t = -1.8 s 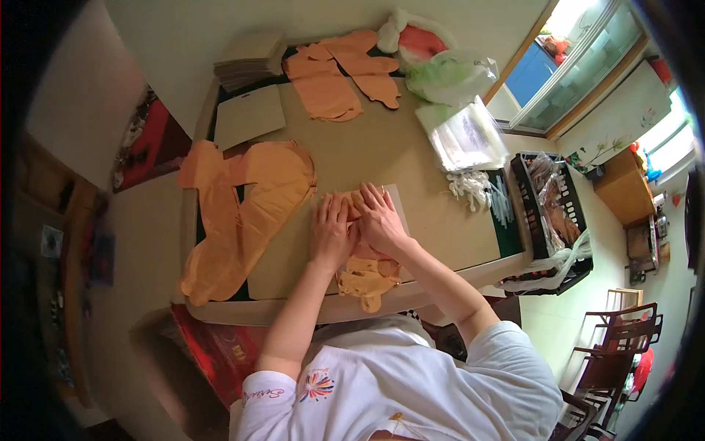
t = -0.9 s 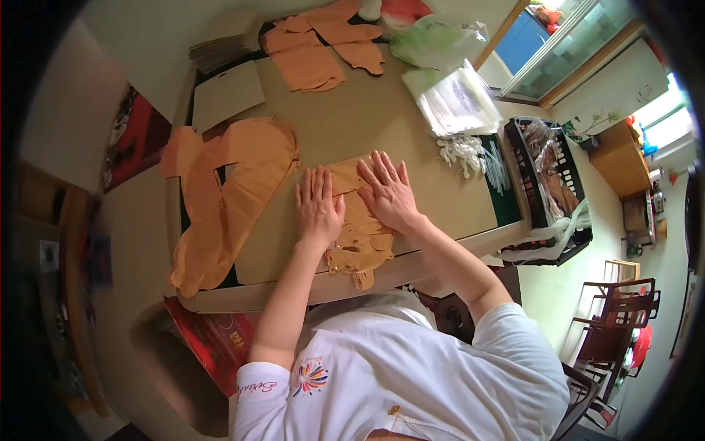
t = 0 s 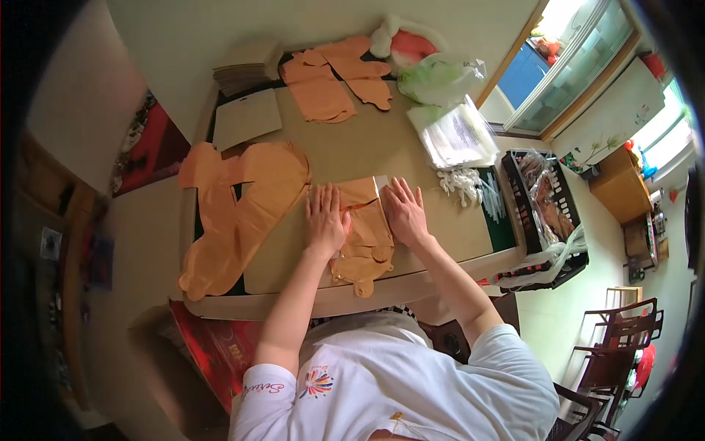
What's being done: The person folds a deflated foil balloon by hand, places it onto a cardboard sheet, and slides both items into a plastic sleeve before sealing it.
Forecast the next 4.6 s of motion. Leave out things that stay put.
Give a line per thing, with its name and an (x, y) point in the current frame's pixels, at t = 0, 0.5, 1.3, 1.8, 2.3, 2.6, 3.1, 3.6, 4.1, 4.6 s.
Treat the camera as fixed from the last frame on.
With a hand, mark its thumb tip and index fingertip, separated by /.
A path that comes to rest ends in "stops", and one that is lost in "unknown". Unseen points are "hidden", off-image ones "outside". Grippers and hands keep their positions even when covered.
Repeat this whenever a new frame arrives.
folded rose-gold foil balloon: (359, 229) (358, 230) (361, 231) (362, 230) (361, 229) (362, 230) (364, 219) (352, 191) stops
cardboard backing sheet: (382, 184) (385, 191) (387, 198) (391, 208) (391, 208) (391, 208) (396, 224) (425, 283) (378, 246) (377, 244)
left hand: (347, 215)/(334, 188) (348, 212)/(334, 187) (349, 214)/(334, 188) (349, 214)/(334, 188) (347, 213)/(333, 187) (348, 213)/(333, 188) (345, 196)/(330, 172) (332, 234)/(334, 211) (323, 233)/(324, 218) (338, 244)/(330, 221)
right hand: (392, 205)/(389, 187) (369, 191)/(368, 174) (394, 217)/(399, 215) (426, 221)/(424, 215) (407, 219)/(414, 210) (420, 234)/(417, 228) (395, 206)/(395, 208) (471, 256)/(467, 253) (424, 251)/(425, 242) (408, 228)/(416, 205)

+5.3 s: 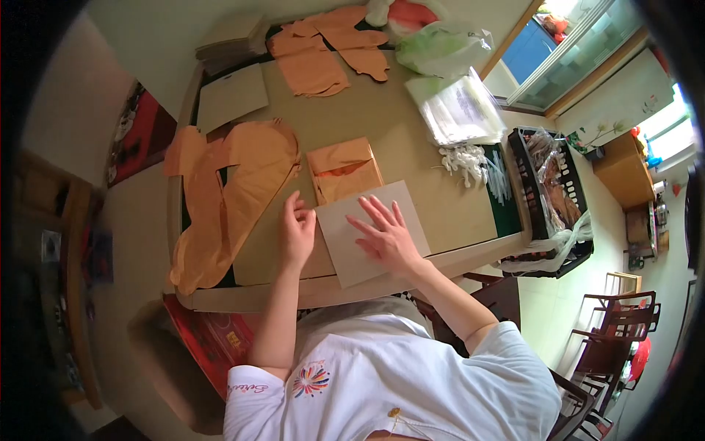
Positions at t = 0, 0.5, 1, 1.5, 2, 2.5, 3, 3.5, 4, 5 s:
folded rose-gold foil balloon: (345, 172) (348, 171) (343, 170) (372, 199) (359, 210) (359, 210) (345, 170) (344, 169) (345, 167) (356, 226)
left hand: (311, 212)/(296, 192) (322, 153)/(319, 141) (340, 145)/(332, 148) (356, 214)/(356, 212) (345, 268)/(344, 253) (344, 268)/(347, 253) (344, 268)/(346, 252) (381, 260)/(382, 232) (379, 262)/(381, 235) (342, 262)/(340, 240)
right hand: (360, 240)/(351, 217) (357, 241)/(348, 218) (357, 241)/(350, 217) (356, 240)/(353, 222) (356, 240)/(353, 221) (382, 148)/(377, 124) (355, 150)/(354, 139) (352, 149)/(350, 140) (354, 142)/(354, 134) (362, 223)/(349, 204)

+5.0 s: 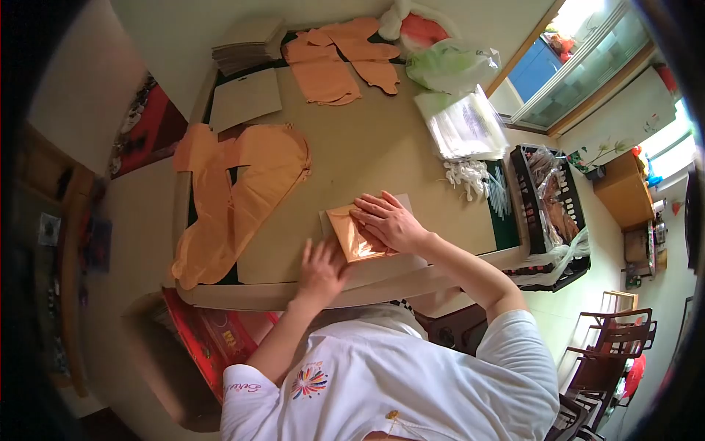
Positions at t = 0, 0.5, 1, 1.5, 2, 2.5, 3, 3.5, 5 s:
folded rose-gold foil balloon: (361, 232) (364, 227) (364, 229) (371, 232) (365, 231) (370, 235) (372, 235) hidden (359, 203)
cardboard backing sheet: (374, 248) (374, 248) (374, 248) (374, 248) (374, 248) (374, 248) (381, 250) (443, 236) (358, 206)
left hand: (346, 266)/(345, 245) (365, 222)/(355, 198) (367, 237)/(351, 206) (366, 242)/(354, 208) (368, 239)/(350, 206) (361, 245)/(338, 212) (361, 244)/(338, 211) unknown
right hand: (367, 230)/(356, 211) (368, 231)/(357, 211) (365, 236)/(359, 207) (393, 283)/(387, 256) (364, 222)/(365, 198) (377, 271)/(370, 247) (422, 253)/(424, 246) (486, 237)/(487, 233) (363, 196)/(360, 173)

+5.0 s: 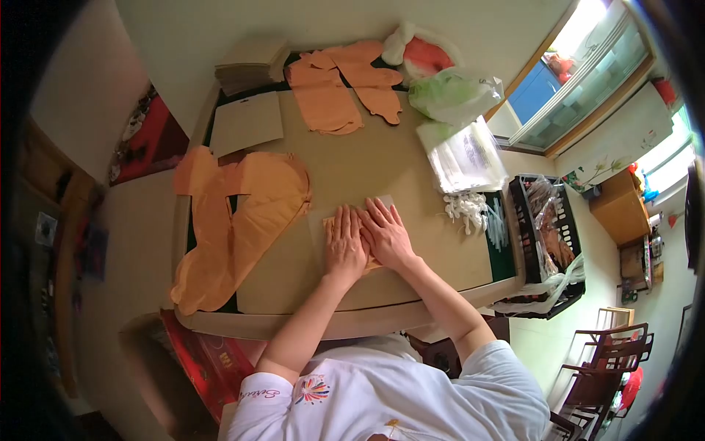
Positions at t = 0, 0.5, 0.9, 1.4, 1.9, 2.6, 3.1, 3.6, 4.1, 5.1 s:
left hand: (364, 236)/(352, 209) (338, 223)/(328, 208) (336, 215)/(332, 211) (326, 237)/(316, 220) (326, 233)/(315, 220) (328, 224)/(315, 209) (362, 245)/(350, 218) (359, 252)/(329, 219) (370, 252)/(358, 218) (376, 271)/(371, 230)
right hand: (363, 231)/(361, 208) (365, 235)/(364, 210) (363, 236)/(361, 210) (360, 241)/(356, 217) (359, 242)/(353, 217) (358, 242)/(352, 219) (364, 238)/(359, 216) (375, 232)/(382, 203) unknown

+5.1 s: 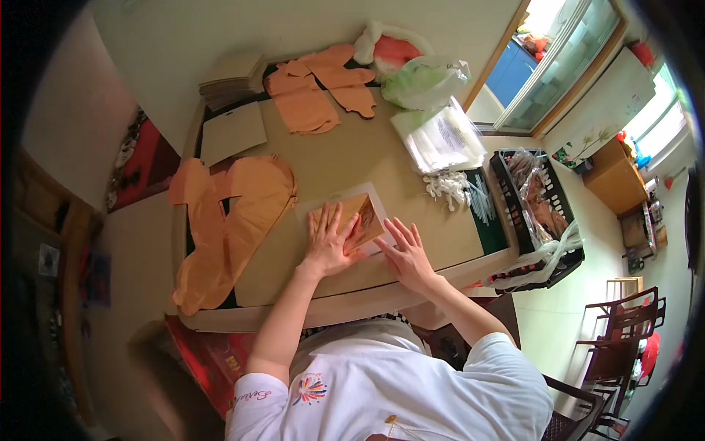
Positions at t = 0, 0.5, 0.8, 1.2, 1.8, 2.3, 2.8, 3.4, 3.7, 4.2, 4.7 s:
small white ribbon bundle: hidden hidden hidden hidden hidden (453, 202) (356, 211) hidden hidden hidden hidden
left hand: (364, 254)/(355, 215) (346, 215)/(343, 204) (344, 214)/(344, 210) (341, 210)/(348, 214) (343, 210)/(346, 215) (342, 210)/(343, 213) (342, 212)/(348, 215) (361, 249)/(357, 216) (352, 244)/(338, 210) (306, 239)/(307, 220) (359, 261)/(344, 216)
right hand: (390, 258)/(374, 241) (386, 260)/(354, 256) (370, 247)/(351, 229) (356, 236)/(351, 219) (339, 238)/(343, 215) (446, 208)/(449, 207) (352, 237)/(347, 226) (394, 227)/(382, 211) (353, 222)/(350, 199) stops

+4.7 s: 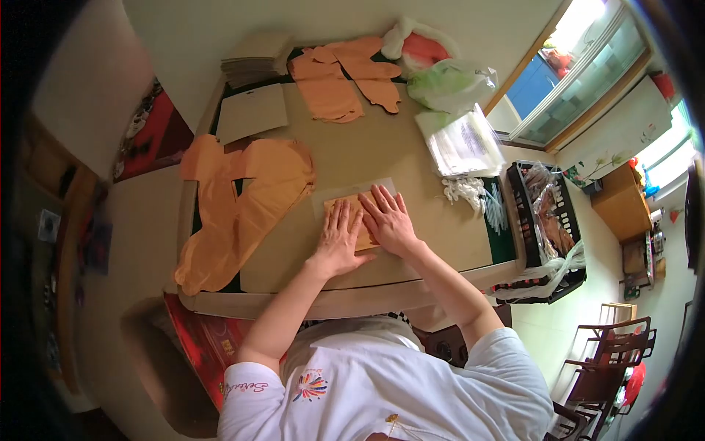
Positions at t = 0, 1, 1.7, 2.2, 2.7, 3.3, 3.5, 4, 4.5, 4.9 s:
folded rose-gold foil balloon: (359, 223) (364, 214) (361, 209) (362, 213) (366, 209) (367, 202) (369, 201) (367, 218) (357, 224) (355, 222)
left hand: (371, 256)/(361, 209) (359, 211)/(365, 206) (357, 210)/(359, 207) (359, 211)/(363, 201) (355, 211)/(360, 208) (356, 209)/(364, 202) (356, 210)/(363, 202) (377, 251)/(368, 210) (340, 244)/(337, 225) (322, 208)/(317, 197)
right hand: (367, 218)/(364, 194) (349, 264)/(336, 241) (362, 219)/(358, 207) (364, 234)/(362, 216) (339, 242)/(341, 228) (350, 220)/(353, 209) (350, 227)/(347, 216) (413, 241)/(403, 229) (362, 210)/(361, 190) (358, 212)/(357, 188)

